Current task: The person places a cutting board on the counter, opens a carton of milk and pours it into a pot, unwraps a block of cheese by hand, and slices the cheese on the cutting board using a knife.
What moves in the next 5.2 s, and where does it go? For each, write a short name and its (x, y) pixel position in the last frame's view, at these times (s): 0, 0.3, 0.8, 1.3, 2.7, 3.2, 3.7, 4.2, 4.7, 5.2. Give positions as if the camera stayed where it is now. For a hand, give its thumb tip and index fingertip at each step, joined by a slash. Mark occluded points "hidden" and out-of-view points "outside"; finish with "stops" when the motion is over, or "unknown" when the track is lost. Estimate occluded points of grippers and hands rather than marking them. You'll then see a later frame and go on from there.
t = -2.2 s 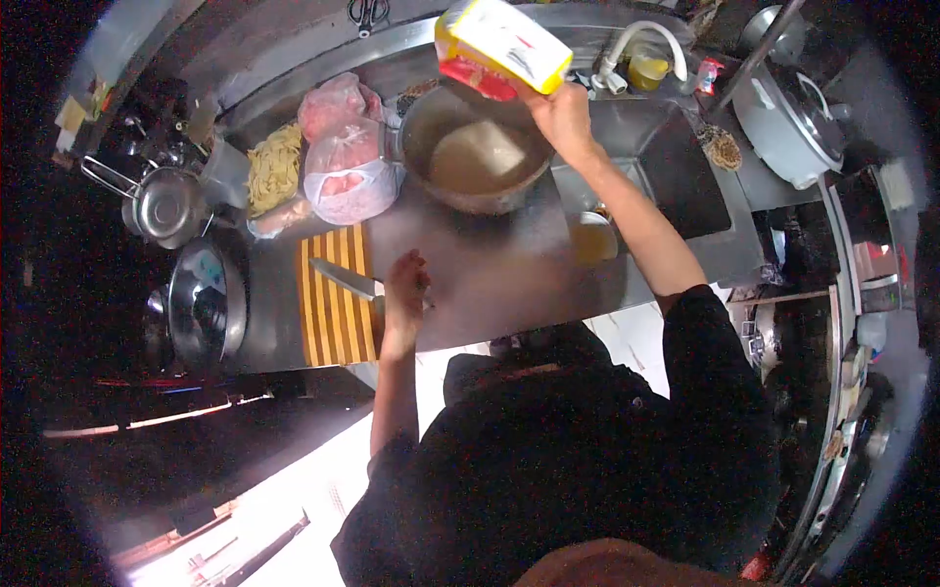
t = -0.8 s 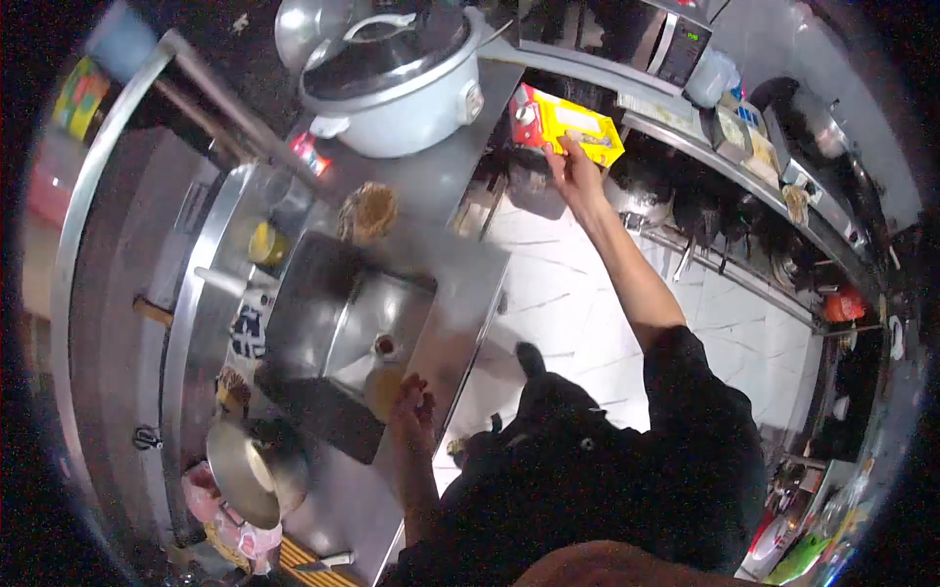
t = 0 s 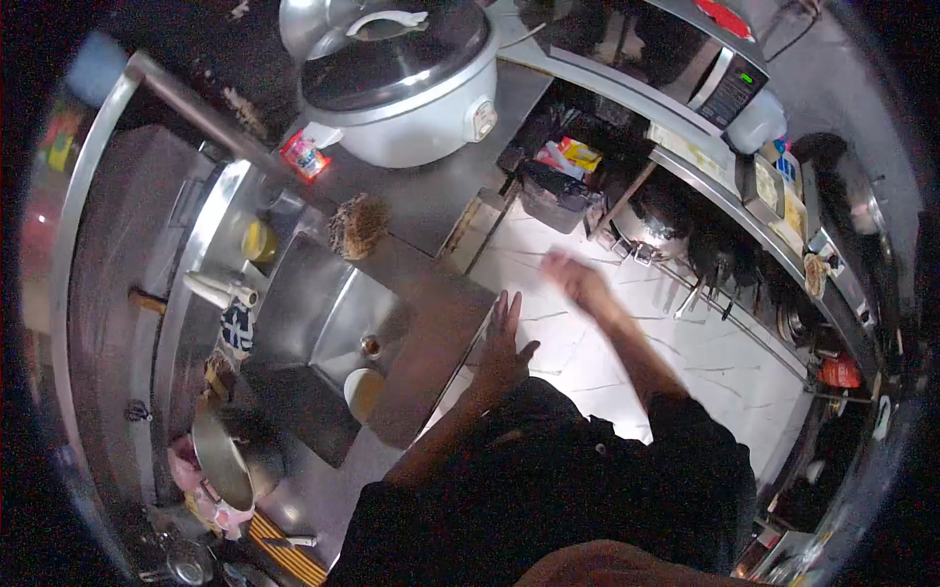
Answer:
blue Quezo cheese box lid: hidden hidden hidden hidden outside (290, 562) (292, 543) (287, 550) outside outside
blue Quezo cheese box: hidden hidden hidden hidden (259, 586) (275, 575) stops
striped wooden cutting board: (286, 552) (286, 552) (286, 552) (286, 552) (286, 552) (286, 552) (295, 553) (287, 571) stops
left hand: (534, 343)/(515, 297) (481, 372)/(461, 345) (285, 524)/(268, 513) unknown
right hand: (559, 264)/(547, 261) (555, 263)/(554, 264) (407, 392)/(404, 365) (319, 493)/(305, 479) outside/(251, 580) (282, 565)/(280, 551) (291, 551)/(276, 529) (282, 555)/(274, 541) (312, 548)/(296, 546) (280, 558)/(273, 552)

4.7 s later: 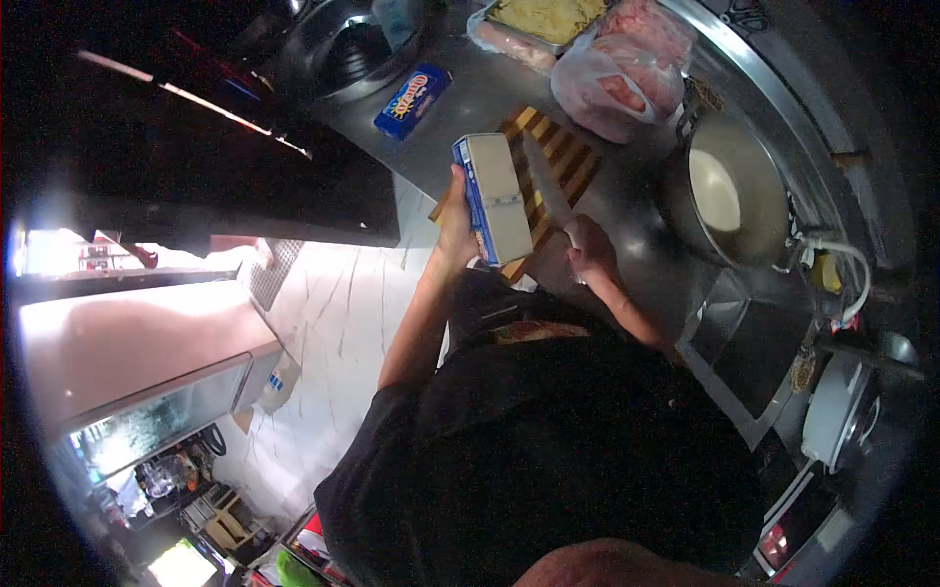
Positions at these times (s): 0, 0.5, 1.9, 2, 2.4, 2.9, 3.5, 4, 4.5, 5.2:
blue Quezo cheese box lid: (479, 201) (460, 177) (496, 145) (507, 151) (457, 151) (474, 161) (478, 167) (477, 169) (497, 166) (458, 174)
brown cardboard cheese tray: (498, 197) (466, 177) hidden hidden (478, 151) (493, 161) (496, 169) (493, 168) (483, 169) (469, 169)
white-handled kitchen knife: (555, 203) (585, 192) (581, 212) (583, 215) (606, 220) (565, 228) (567, 230) (569, 231) (556, 216) (577, 211)
left hand: (451, 166)/(496, 163) (440, 146)/(458, 141) (512, 163)/(486, 139) (522, 171)/(495, 143) (466, 133)/(433, 123) (493, 157)/(468, 115) (495, 157)/(475, 122) (488, 163)/(474, 127) (508, 180)/(501, 134) (461, 158)/(444, 126)
right hand: (568, 250)/(572, 223) (617, 240)/(621, 224) (627, 246)/(607, 206) (617, 242)/(598, 204) (635, 250)/(631, 222) (608, 266)/(589, 226) (617, 266)/(590, 224) (616, 265)/(592, 227) (592, 243)/(572, 212) (619, 246)/(588, 216)

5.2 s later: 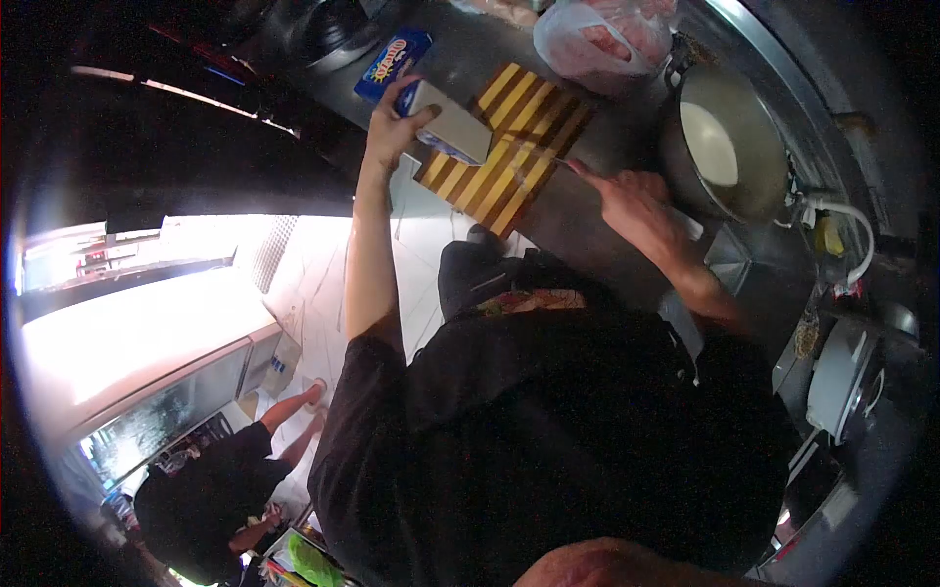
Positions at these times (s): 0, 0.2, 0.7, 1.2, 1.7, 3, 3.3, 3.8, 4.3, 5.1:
blue Quezo cheese box lid: (436, 128) (441, 134) (481, 140) (500, 149) (527, 182) (608, 268) (630, 295) (625, 266) stops
brown cardboard cheese tray: (448, 122) (447, 123) (477, 120) hidden hidden hidden hidden hidden hidden hidden
white-handled kitchen knife: (566, 163) (584, 156) (602, 185) stops
wide steel basin: (326, 22) (326, 22) (326, 22) (326, 22) (326, 22) (307, 4) stops
left hand: (438, 110)/(420, 81) (423, 112)/(405, 94) (423, 140)/(441, 130) (459, 126)/(504, 115) (492, 145)/(527, 151) (289, 54)/(301, 45) (291, 43)/(306, 41) (504, 136)/(502, 105) (473, 51)/(445, 26) (636, 159)/(642, 126)
right hand: (609, 192)/(574, 162) (613, 195)/(595, 163) (523, 161)/(526, 125) (475, 131)/(498, 74) (503, 166)/(519, 111) (607, 245)/(647, 234) (623, 264)/(661, 246) (614, 248)/(647, 214) (773, 235)/(785, 241) (798, 222)/(792, 230)

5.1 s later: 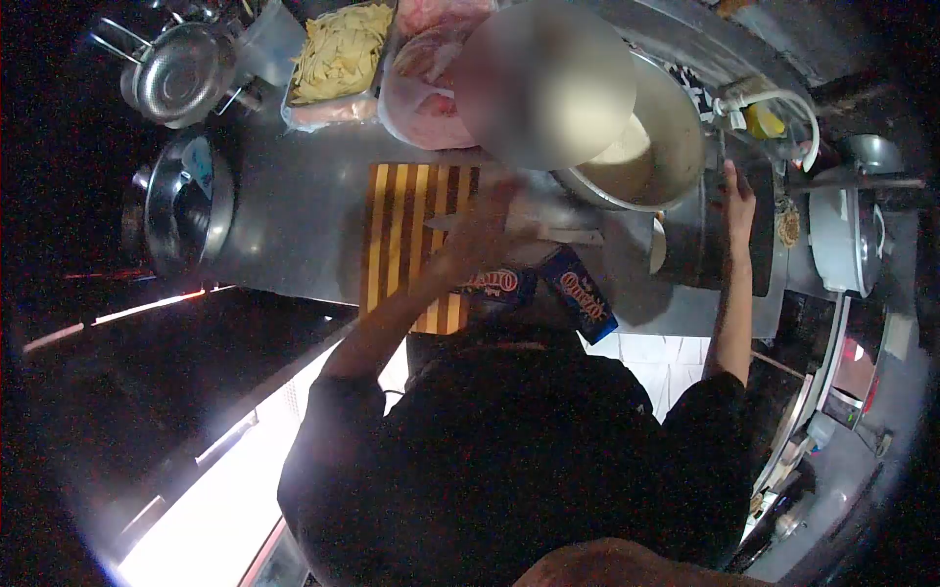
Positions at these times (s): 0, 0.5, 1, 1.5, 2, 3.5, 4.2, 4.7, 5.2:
blue Quezo cheese box lid: (579, 293) (579, 293) (579, 293) (579, 293) hidden (634, 305) (627, 291) (539, 304) (530, 334)
blue Quezo cheese box: (496, 283) (496, 283) (496, 283) (496, 283) (496, 283) (558, 180) (538, 169) stops
brown cardboard cheese tray: hidden hidden hidden hidden hidden (617, 302) (607, 290) (523, 304) (515, 330)
large metal pot: (629, 135) (616, 131) (467, 198) (274, 255) (265, 240) stops
left hand: (533, 228)/(523, 187) (532, 100)/(527, 101) (263, 220)/(286, 205) (209, 325)/(222, 322) (210, 320)/(221, 320) (534, 202)/(537, 162) (450, 286)/(449, 273) (513, 267)/(517, 255) (520, 292)/(537, 270)
right hand: (729, 164)/(726, 168) (725, 146)/(724, 139) (724, 123)/(712, 110) (349, 163)/(343, 142) (309, 137)/(322, 126) (629, 315)/(621, 306) (621, 306)/(609, 293) (524, 333)/(545, 290) (540, 312)/(547, 277)

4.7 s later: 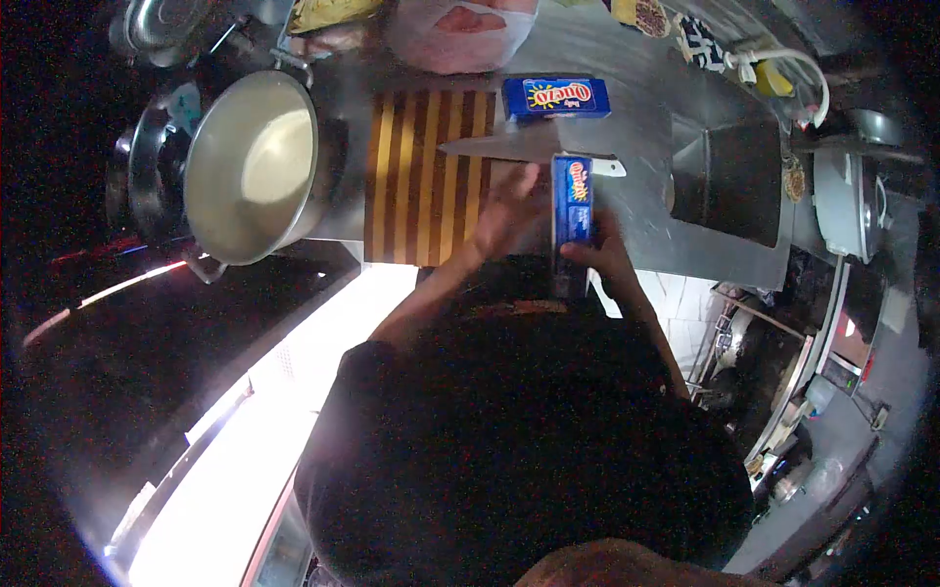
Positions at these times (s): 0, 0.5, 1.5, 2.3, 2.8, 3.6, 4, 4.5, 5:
blue Quezo cheese box lid: (573, 220) (572, 246) (570, 246) (549, 213) (639, 193) (642, 207) stops
brown cardboard cheese tray: (555, 220) (549, 245) (549, 246) (495, 240) (445, 211) (495, 219) (527, 235) (482, 228) hidden
yellow cheese block: hidden hidden hidden hidden hidden (468, 221) (501, 229) (460, 222) (404, 226)
left hand: (539, 185)/(542, 175) (559, 199)/(572, 181) (567, 218)/(572, 184) (514, 196)/(509, 165) (414, 192)/(423, 167) (430, 177)/(486, 158) (469, 181)/(516, 168) (425, 183)/(466, 161) (377, 189)/(404, 183)
right hand: (560, 249)/(575, 208) (581, 220)/(586, 186) (578, 225)/(579, 182) (566, 210)/(578, 159) (647, 172)/(662, 151) (660, 195)/(679, 187) (554, 220)/(551, 202) (685, 206)/(679, 195) (664, 211)/(689, 190)

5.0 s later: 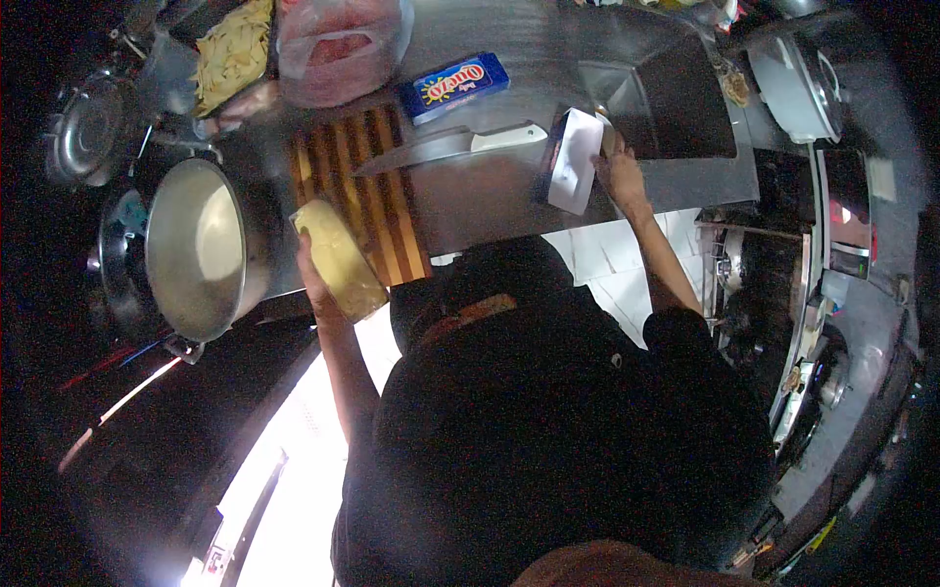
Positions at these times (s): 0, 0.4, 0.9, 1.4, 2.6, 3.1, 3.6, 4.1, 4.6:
blue Quezo cheese box lid: (574, 161) (562, 162) (562, 163) (562, 163) (562, 163) (562, 163) (564, 160) (564, 163) (588, 308)
brown cardboard cheese tray: hidden hidden hidden (400, 190) (535, 278) (470, 225) (481, 261) stops
yellow cheese block: (339, 260) (357, 249) (434, 260) hidden (401, 254) (324, 206) (313, 192) stops
left hand: (302, 235)/(329, 220) (320, 227)/(339, 212) (382, 220)/(421, 211) (356, 232)/(379, 197) (362, 214)/(420, 220) (346, 196)/(319, 163) (403, 226)/(384, 184) (473, 253)/(505, 245) (478, 340)/(491, 329)
right hand: (600, 157)/(617, 128) (579, 170)/(595, 148) (464, 234)/(429, 237) (388, 287)/(418, 220) (566, 269)/(560, 240) (495, 208)/(507, 197) (535, 208)/(540, 192) (537, 215)/(539, 196) (553, 351)/(554, 339)

